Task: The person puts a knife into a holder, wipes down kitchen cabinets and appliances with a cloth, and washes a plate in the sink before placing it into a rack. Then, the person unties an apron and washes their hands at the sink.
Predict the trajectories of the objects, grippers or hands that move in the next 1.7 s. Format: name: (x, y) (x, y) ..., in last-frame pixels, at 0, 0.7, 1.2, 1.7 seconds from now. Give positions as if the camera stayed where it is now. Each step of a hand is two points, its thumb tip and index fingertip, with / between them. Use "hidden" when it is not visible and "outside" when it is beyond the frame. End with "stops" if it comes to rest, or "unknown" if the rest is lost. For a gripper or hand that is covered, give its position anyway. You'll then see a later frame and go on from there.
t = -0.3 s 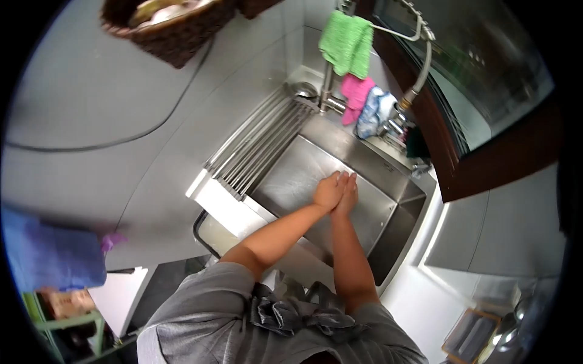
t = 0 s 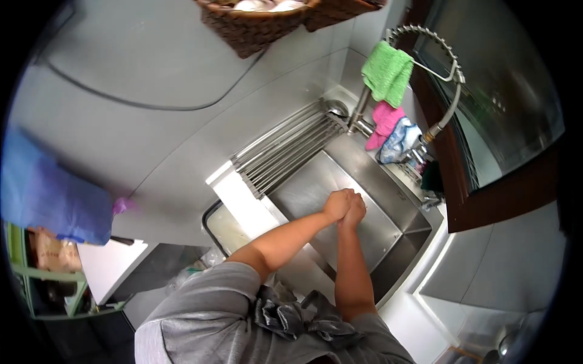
white cloth: hidden (350, 239) (274, 263) (357, 225)
left hand: (352, 190)/(352, 195) (312, 220)/(310, 221) (250, 245)/(275, 245) (355, 234)/(348, 229)
right hand: (358, 194)/(351, 193) (366, 217)/(364, 215) (282, 260)/(287, 242) (373, 226)/(348, 217)

